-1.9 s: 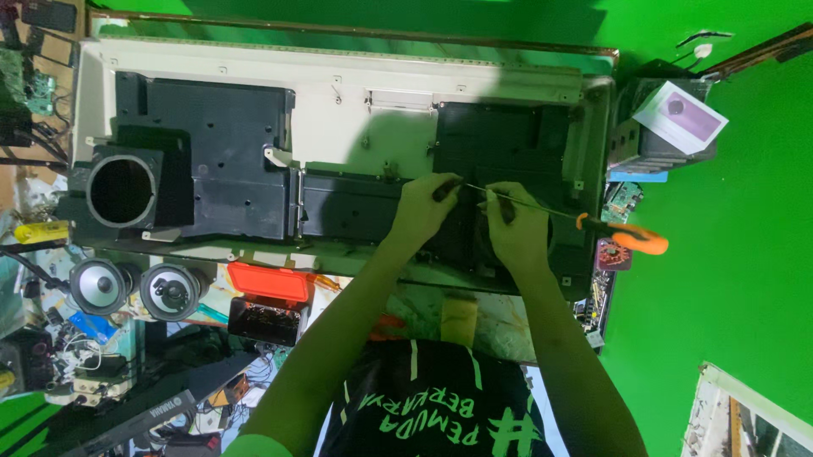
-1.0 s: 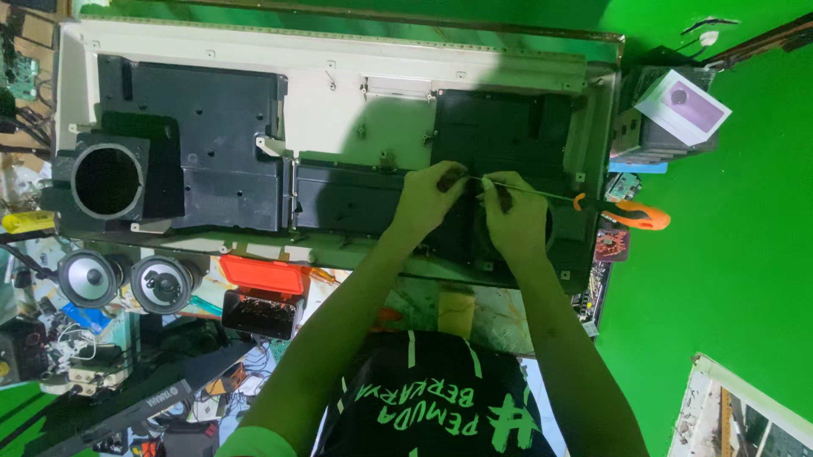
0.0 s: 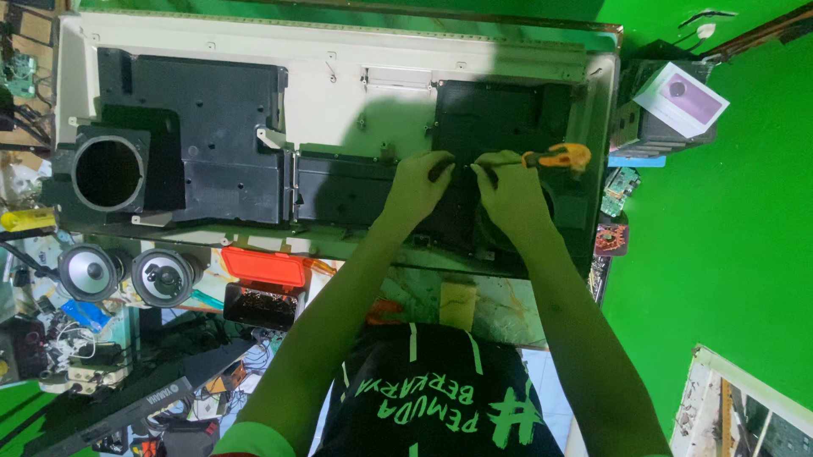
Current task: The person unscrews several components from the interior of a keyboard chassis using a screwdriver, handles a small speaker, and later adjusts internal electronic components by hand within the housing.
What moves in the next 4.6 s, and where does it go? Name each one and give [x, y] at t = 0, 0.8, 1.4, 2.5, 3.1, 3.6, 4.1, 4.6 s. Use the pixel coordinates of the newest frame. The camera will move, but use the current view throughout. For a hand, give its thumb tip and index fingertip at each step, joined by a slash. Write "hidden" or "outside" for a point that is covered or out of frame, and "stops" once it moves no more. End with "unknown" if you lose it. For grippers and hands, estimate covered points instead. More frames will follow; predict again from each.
long screwdriver with orange and black handle: [554, 157] [556, 121] [543, 94] [533, 122] [533, 130] [526, 134] [525, 143] [521, 148]

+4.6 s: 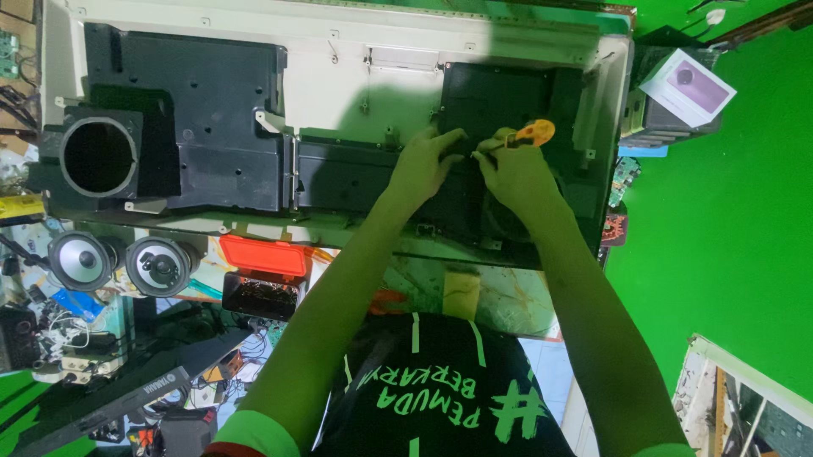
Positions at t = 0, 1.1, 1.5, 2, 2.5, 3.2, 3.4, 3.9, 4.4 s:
long screwdriver with orange and black handle: [531, 135] [530, 140] [539, 150] [533, 144] [525, 134] [519, 153] [517, 157] [517, 157] [510, 163]
left hand: [458, 157]/[461, 133] [458, 157]/[461, 131] [458, 157]/[460, 131] [457, 156]/[460, 129] [476, 159]/[486, 125] [509, 175]/[516, 140] [490, 172]/[509, 150] [504, 181]/[501, 138] [493, 187]/[509, 150]
right hand: [479, 158]/[480, 151] [475, 156]/[481, 151] [477, 155]/[482, 152] [473, 155]/[481, 151] [477, 157]/[481, 149] [553, 167]/[556, 117] [534, 161]/[522, 133] [514, 167]/[529, 144] [520, 164]/[515, 142]

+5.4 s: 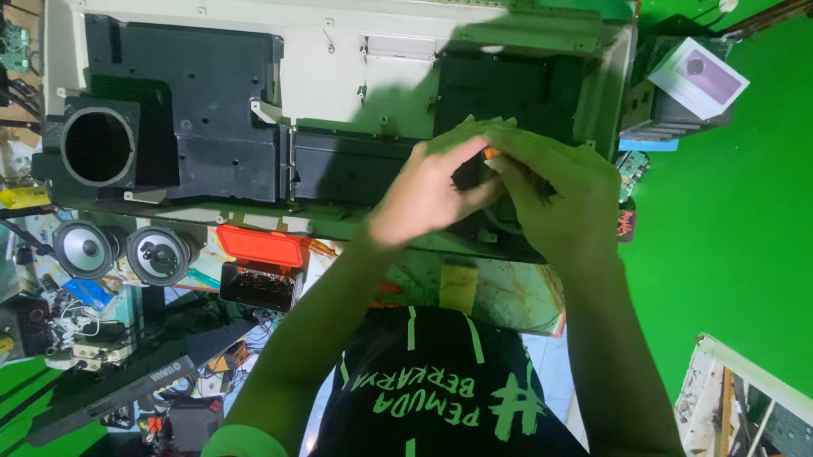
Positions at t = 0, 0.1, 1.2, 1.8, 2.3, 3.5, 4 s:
long screwdriver with orange and black handle: [490, 152] [497, 147] [485, 159] [496, 159] [500, 164] [436, 228] [286, 327]
left hand: [492, 174]/[495, 131] [498, 167]/[485, 120] [495, 169]/[492, 156] [489, 173]/[493, 148] [493, 170]/[500, 153] [417, 278]/[418, 282] [299, 367]/[293, 384]
right hand: [498, 158]/[500, 131] [498, 156]/[507, 134] [504, 167]/[489, 145] [496, 173]/[490, 138] [500, 180]/[499, 140] [461, 289]/[462, 284] [375, 342]/[381, 338]

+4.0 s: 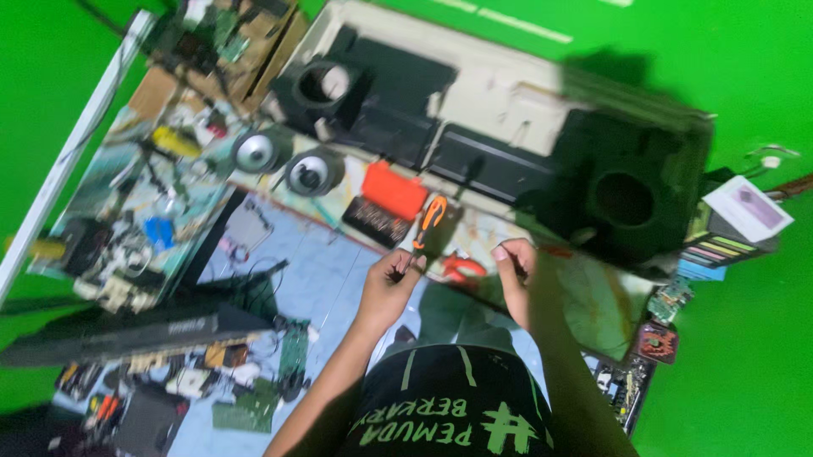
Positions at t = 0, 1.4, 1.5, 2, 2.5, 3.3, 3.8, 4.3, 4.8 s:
long screwdriver with orange and black handle: [428, 222] [345, 204] [352, 205] [372, 173] [401, 196] [401, 192] [396, 181] [445, 217] [551, 415]
left hand: [422, 262]/[408, 278] [342, 232]/[332, 255] [347, 232]/[336, 250] [353, 205]/[352, 200] [372, 224]/[371, 216] [373, 223]/[372, 215] [377, 204]/[375, 206] [409, 219]/[397, 244] [520, 392]/[511, 400]
right hand: [499, 255]/[498, 261] [377, 226]/[381, 220] [375, 222]/[376, 215] [373, 212]/[373, 209] [376, 232]/[381, 230] [368, 229]/[375, 221] [375, 213]/[379, 208] [420, 241]/[422, 238] [511, 398]/[515, 391]

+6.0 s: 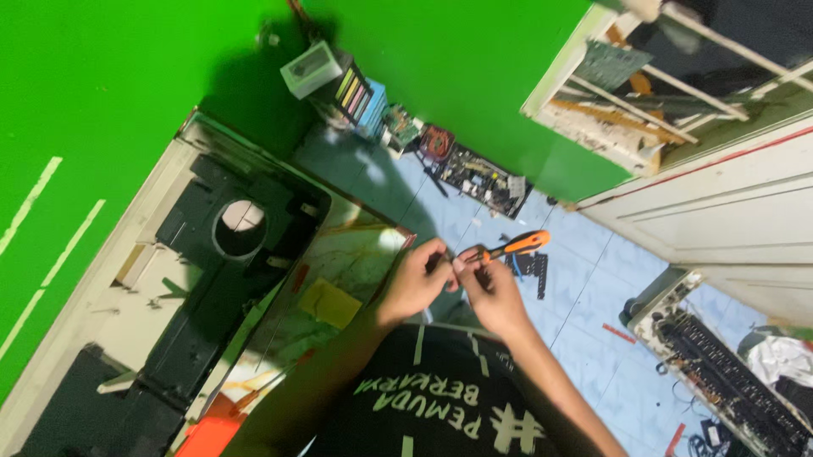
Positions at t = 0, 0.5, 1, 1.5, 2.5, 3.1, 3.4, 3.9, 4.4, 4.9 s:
long screwdriver with orange and black handle: [512, 248] [593, 151] [623, 61] outside outside outside outside outside [35, 1] [36, 33]
small metal screw: hidden hidden hidden hidden [267, 116] [239, 130] [202, 142] [181, 172] [162, 168] [165, 161]
left hand: [454, 264]/[450, 268] [466, 176]/[461, 181] [485, 137]/[488, 147] [393, 92]/[392, 85] [267, 130]/[266, 130] [238, 151]/[242, 150] [220, 162]/[219, 162] [197, 181]/[193, 180] [180, 175]/[177, 176] [175, 166]/[179, 168]
right hand: [459, 268]/[456, 270] [503, 178]/[500, 178] [513, 133]/[498, 130] [430, 60]/[416, 68] [277, 87]/[269, 90] [232, 97]/[227, 100] [194, 111]/[189, 119] [170, 144]/[164, 150] [141, 141]/[136, 148] [146, 141]/[145, 150]

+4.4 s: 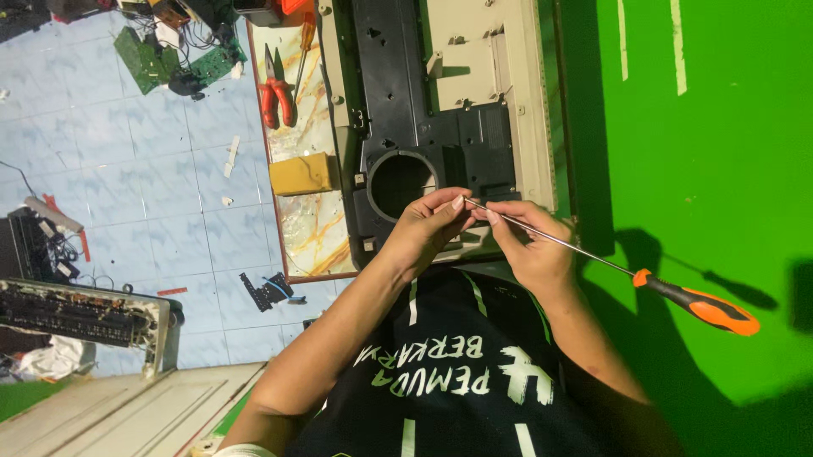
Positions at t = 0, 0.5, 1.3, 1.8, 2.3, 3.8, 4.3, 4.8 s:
long screwdriver with orange and black handle: [683, 297] [694, 245] [693, 218] [630, 165] [598, 133] [552, 134] [518, 131] [505, 127]
small metal screw: [467, 199] [488, 201] [488, 180] [482, 140] [473, 135] hidden hidden hidden
left hand: [456, 201]/[468, 195] [479, 202]/[485, 199] [475, 179]/[478, 170] [461, 153]/[449, 125] [459, 156]/[452, 125] [458, 153]/[451, 129] [485, 121]/[487, 80] [502, 127]/[507, 93]
right hand: [491, 215]/[491, 204] [510, 210]/[507, 200] [514, 190]/[512, 181] [498, 147]/[496, 141] [484, 135]/[485, 133] [475, 134]/[478, 131] [475, 145]/[475, 132] [480, 146]/[482, 143]

